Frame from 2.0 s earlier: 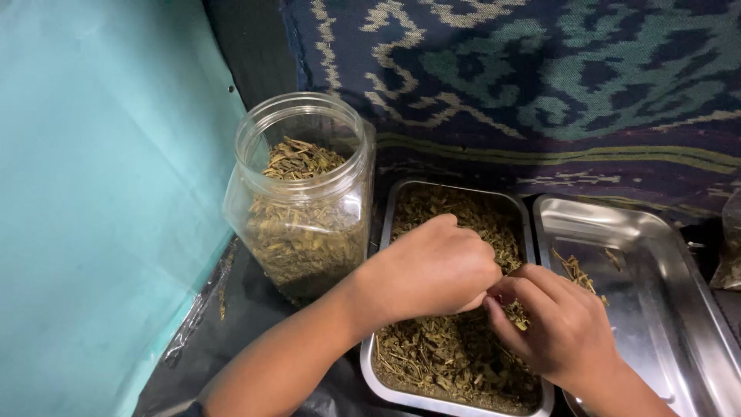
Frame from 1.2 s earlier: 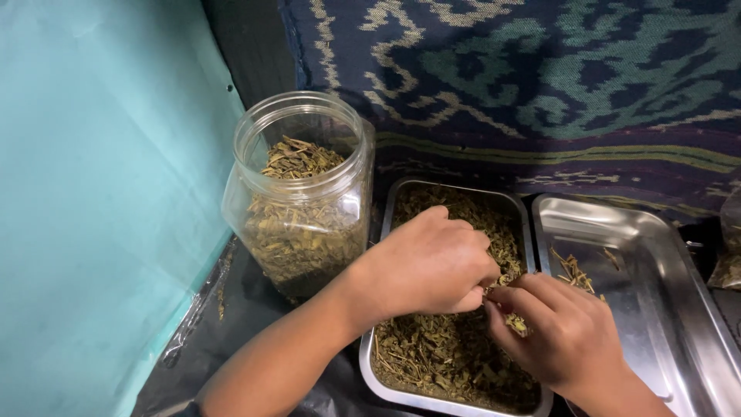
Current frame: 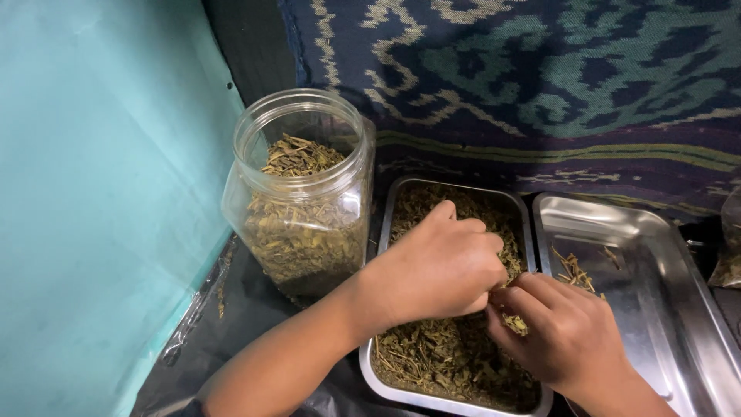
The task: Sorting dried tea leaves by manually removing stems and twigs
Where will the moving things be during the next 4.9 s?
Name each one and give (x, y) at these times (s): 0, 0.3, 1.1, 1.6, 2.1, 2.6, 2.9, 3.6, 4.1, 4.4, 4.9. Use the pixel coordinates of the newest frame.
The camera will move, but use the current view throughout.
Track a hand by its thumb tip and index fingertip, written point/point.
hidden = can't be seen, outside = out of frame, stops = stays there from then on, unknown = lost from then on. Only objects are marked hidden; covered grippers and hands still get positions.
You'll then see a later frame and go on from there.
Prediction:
left hand: (479, 280)/(472, 287) (481, 281)/(468, 296) (459, 269)/(434, 261) (462, 261)/(457, 294) (467, 278)/(459, 298) (444, 263)/(443, 289) (443, 263)/(443, 285) (445, 264)/(445, 280) (442, 264)/(439, 282) (435, 258)/(442, 271) (438, 257)/(439, 271)
right hand: (491, 299)/(506, 306) (489, 299)/(513, 315) (514, 318)/(530, 320) (559, 306)/(571, 274) (497, 323)/(508, 314) (566, 301)/(578, 298) (560, 315)/(574, 284) (505, 342)/(508, 334) (557, 323)/(567, 317) (537, 323)/(544, 297) (490, 349)/(505, 338)

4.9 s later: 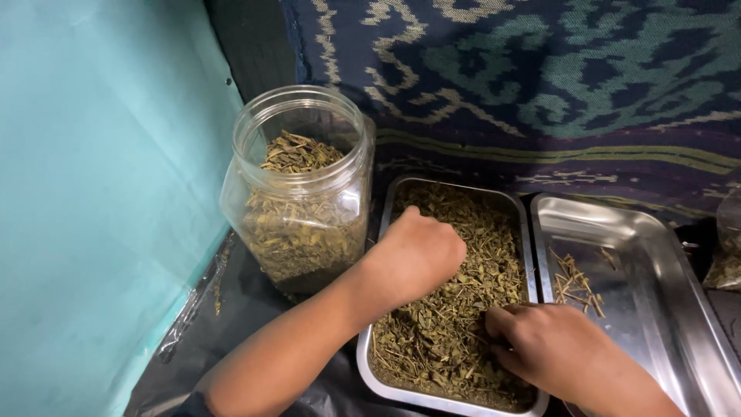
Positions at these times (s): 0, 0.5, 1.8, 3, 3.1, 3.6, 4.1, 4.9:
left hand: (437, 256)/(437, 269) (448, 254)/(441, 278) (446, 265)/(448, 285) (444, 269)/(445, 286) (445, 268)/(444, 286) (451, 273)/(446, 294) (452, 278)/(450, 294) (484, 295)/(471, 290)
right hand: (488, 347)/(503, 337) (486, 346)/(504, 339) (488, 345)/(505, 337) (486, 347)/(505, 337) (493, 348)/(506, 337) (490, 348)/(505, 337) (489, 348)/(503, 337) (487, 313)/(512, 309)

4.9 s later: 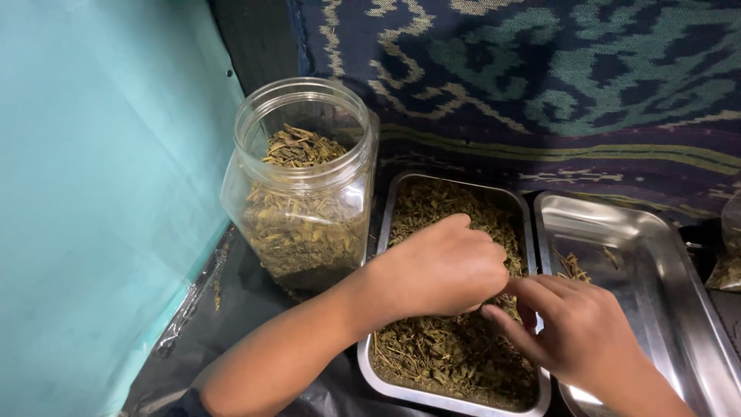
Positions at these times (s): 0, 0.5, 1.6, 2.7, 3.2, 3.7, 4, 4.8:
small yellow-green dried tea leaf: hidden hidden hidden (516, 271) (521, 270) (527, 270) (531, 269) (395, 125)
left hand: (487, 294)/(474, 289) (489, 268)/(480, 283) (450, 252)/(443, 274) (513, 268)/(491, 271) (514, 241)/(501, 265) (536, 249)/(505, 271) (528, 263)/(504, 262) (376, 136)/(370, 147)
right hand: (490, 312)/(515, 309) (499, 301)/(511, 299) (521, 302)/(504, 258) (519, 281)/(520, 270) (531, 281)/(526, 277) (534, 283)/(535, 284) (535, 291)/(529, 270) (492, 316)/(492, 297)

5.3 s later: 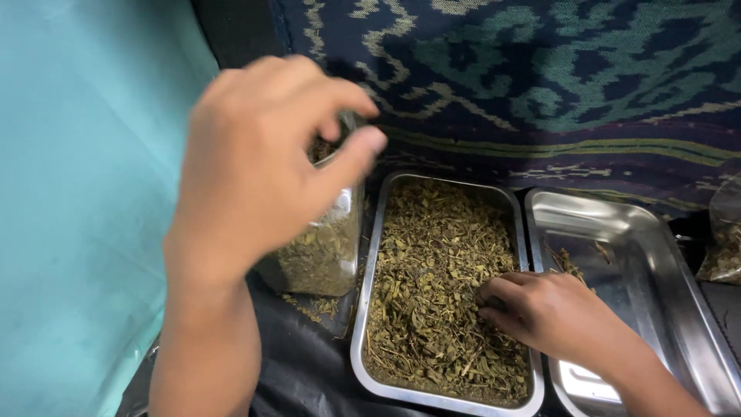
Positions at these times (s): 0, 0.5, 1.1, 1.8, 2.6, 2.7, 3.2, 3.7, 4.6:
left hand: (376, 129)/(366, 118) (451, 232)/(431, 212) (454, 254)/(435, 229) (493, 246)/(483, 233) (496, 215)/(448, 247) (498, 226)/(446, 253) (479, 233)/(449, 242) (430, 250)/(437, 263) (442, 262)/(448, 274)
right hand: (484, 314)/(485, 305) (482, 314)/(483, 302) (481, 314)/(486, 300) (485, 315)/(489, 302) (482, 314)/(490, 298) (482, 315)/(493, 301) (491, 296)/(507, 297) (487, 294)/(490, 285) (487, 295)/(494, 286)

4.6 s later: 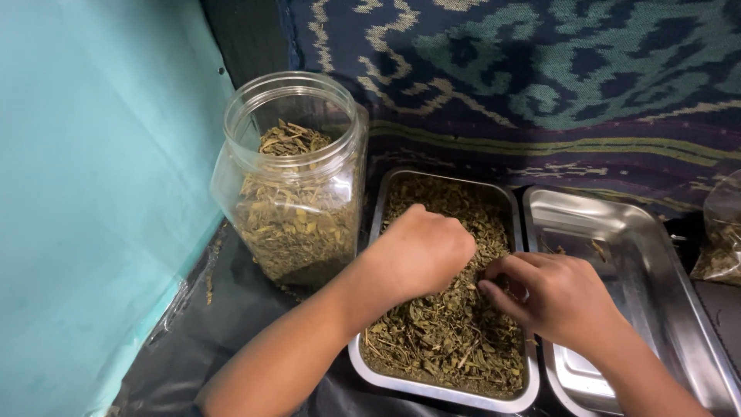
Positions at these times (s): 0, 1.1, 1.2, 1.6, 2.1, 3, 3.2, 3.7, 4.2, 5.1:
left hand: (441, 255)/(447, 268) (453, 268)/(450, 270) (453, 270)/(449, 275) (454, 273)/(452, 284) (489, 216)/(474, 216) (343, 93)/(327, 92) (463, 134)/(447, 115) (456, 219)/(457, 223) (478, 178)/(462, 188) (463, 207)/(469, 204)

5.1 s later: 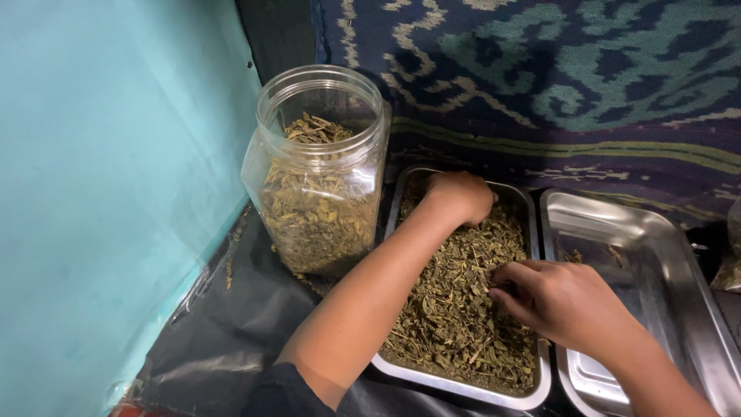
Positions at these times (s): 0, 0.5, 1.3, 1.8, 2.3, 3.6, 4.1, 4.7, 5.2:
left hand: (479, 206)/(485, 204) (516, 198)/(484, 212) (449, 237)/(455, 246) (453, 225)/(464, 230) (449, 232)/(453, 247) (459, 270)/(467, 283) (473, 262)/(473, 263) (480, 131)/(473, 129) (384, 96)/(371, 98)
right hand: (496, 298)/(496, 284) (496, 299)/(500, 286) (500, 299)/(507, 286) (501, 299)/(511, 288) (500, 299)/(515, 290) (501, 300)/(505, 282) stops

